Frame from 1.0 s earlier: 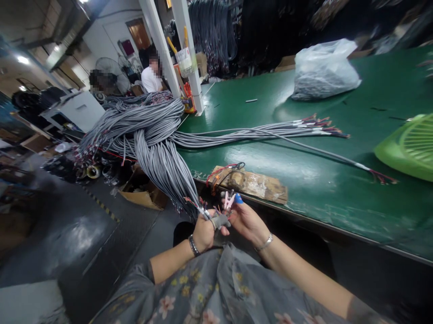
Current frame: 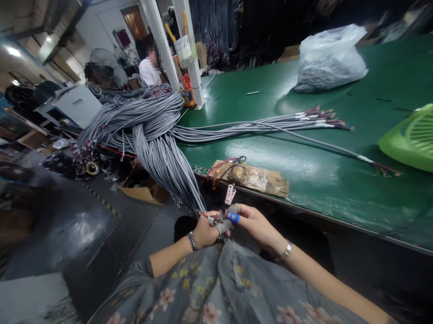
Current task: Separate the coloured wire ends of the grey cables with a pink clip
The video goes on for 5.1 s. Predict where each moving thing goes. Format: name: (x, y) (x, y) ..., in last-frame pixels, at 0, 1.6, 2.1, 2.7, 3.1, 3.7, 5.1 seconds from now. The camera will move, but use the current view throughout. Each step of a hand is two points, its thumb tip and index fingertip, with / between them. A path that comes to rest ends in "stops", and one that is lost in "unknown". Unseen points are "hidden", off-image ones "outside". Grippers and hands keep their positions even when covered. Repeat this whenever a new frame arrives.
grey cables with coloured wire ends: (213, 221) (208, 212) (216, 219) (212, 216) (204, 215) stops
left hand: (237, 222)/(229, 232) (227, 208)/(227, 219) (237, 225)/(230, 233) (233, 220)/(229, 232) (222, 211)/(224, 224) (227, 213)/(225, 224) (220, 210)/(221, 218)
right hand: (227, 215)/(228, 217) (239, 186)/(223, 195) (223, 216)/(227, 220) (223, 212)/(227, 217) (219, 206)/(222, 211) (219, 207)/(222, 211) (223, 209)/(226, 216)

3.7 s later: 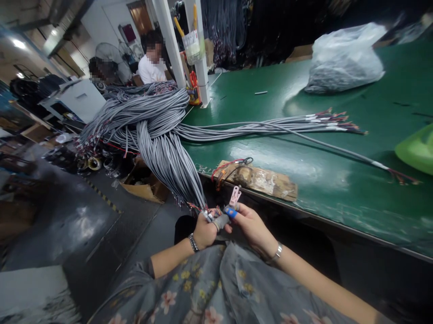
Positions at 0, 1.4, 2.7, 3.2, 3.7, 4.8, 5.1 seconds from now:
grey cables with coloured wire ends: (209, 217) (206, 216) (210, 209) (209, 212) (211, 210) (210, 207) (207, 215)
right hand: (224, 208)/(227, 212) (228, 211)/(230, 218) (244, 186)/(230, 194) (238, 191)/(229, 197) (239, 187)/(227, 193) (239, 185)/(227, 195) (241, 189)/(231, 197)

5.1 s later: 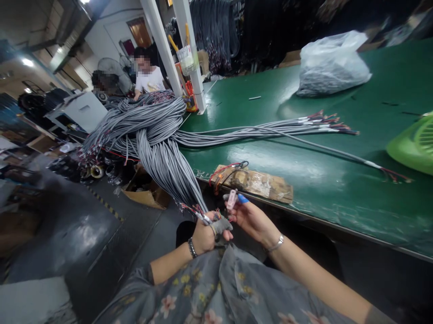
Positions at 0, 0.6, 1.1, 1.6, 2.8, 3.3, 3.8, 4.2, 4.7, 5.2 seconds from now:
left hand: (229, 220)/(228, 227) (227, 213)/(229, 222) (226, 217)/(227, 223) (226, 211)/(226, 217) (229, 218)/(227, 225) (228, 219)/(228, 227) (232, 211)/(233, 222) (233, 214)/(233, 227) (228, 213)/(228, 222) (233, 210)/(233, 224)
right hand: (238, 193)/(229, 201) (237, 193)/(223, 196) (242, 192)/(229, 199) (236, 195)/(229, 198) (230, 215)/(230, 220) (232, 209)/(235, 215) (234, 190)/(223, 198) (240, 191)/(227, 198) (238, 193)/(228, 200) unknown

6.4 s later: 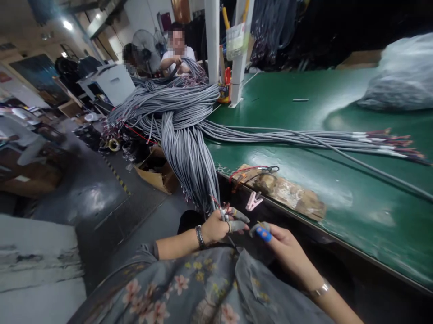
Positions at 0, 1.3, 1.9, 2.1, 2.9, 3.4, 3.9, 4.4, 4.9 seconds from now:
grey cables with coloured wire ends: (223, 215) (212, 220) (206, 209) (215, 215) (222, 215) (225, 219) (218, 213) stops
left hand: (250, 225)/(247, 223) (239, 232)/(245, 231) (226, 206)/(229, 215) (238, 215)/(234, 224) (250, 228)/(237, 227) (253, 235)/(238, 230) (244, 216)/(235, 224) (245, 221)/(233, 225) (245, 222)/(232, 226)
right hand: (257, 228)/(254, 237) (231, 232)/(231, 236) (218, 224)/(221, 228) (242, 216)/(237, 224) (246, 218)/(243, 222) (240, 219)/(241, 224) (242, 220)/(244, 225) (242, 217)/(243, 222) (235, 214)/(236, 218)

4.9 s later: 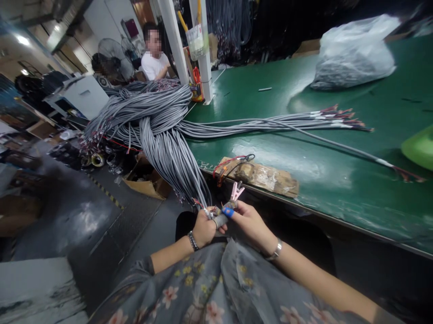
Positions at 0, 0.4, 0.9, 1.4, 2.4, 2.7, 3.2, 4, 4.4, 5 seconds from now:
grey cables with coloured wire ends: (209, 213) (207, 212) (207, 211) (206, 206) (212, 200) (210, 203) (213, 199) (212, 207) (213, 205) (209, 205)
left hand: (233, 215)/(223, 221) (232, 212)/(223, 220) (230, 210)/(223, 219) (228, 213)/(222, 217) (233, 215)/(226, 217) stops
right hand: (222, 209)/(225, 212) (240, 201)/(235, 209) (228, 210)/(231, 214) (242, 191)/(235, 200) (243, 183)/(232, 191) (238, 185)/(231, 192) (239, 183)/(230, 189) (240, 184)/(231, 193) (241, 182)/(231, 190) (242, 186)/(236, 194)

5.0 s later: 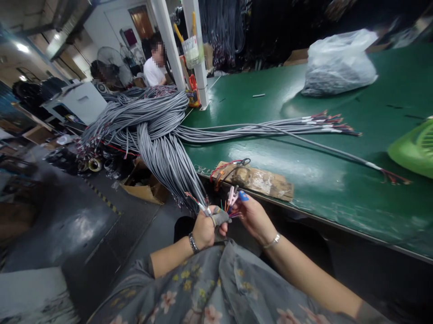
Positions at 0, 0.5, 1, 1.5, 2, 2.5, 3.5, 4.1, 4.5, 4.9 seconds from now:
grey cables with coloured wire ends: (206, 211) (208, 210) (206, 216) (206, 212) (207, 212) (205, 217) (208, 218) (210, 214) (211, 214) (218, 222)
left hand: (231, 212)/(226, 221) (232, 212)/(226, 221) (231, 217)/(225, 224) (229, 211)/(226, 219) (230, 212)/(225, 221) (229, 215)/(223, 223) (234, 218)/(226, 228) (234, 211)/(228, 220) (233, 211)/(227, 221) (239, 228)/(229, 230)
right hand: (238, 191)/(233, 198) (236, 188)/(228, 193) (239, 188)/(229, 194) (239, 189)/(226, 198) (238, 188)/(229, 194) (243, 195)/(228, 204) (227, 213)/(226, 217) unknown

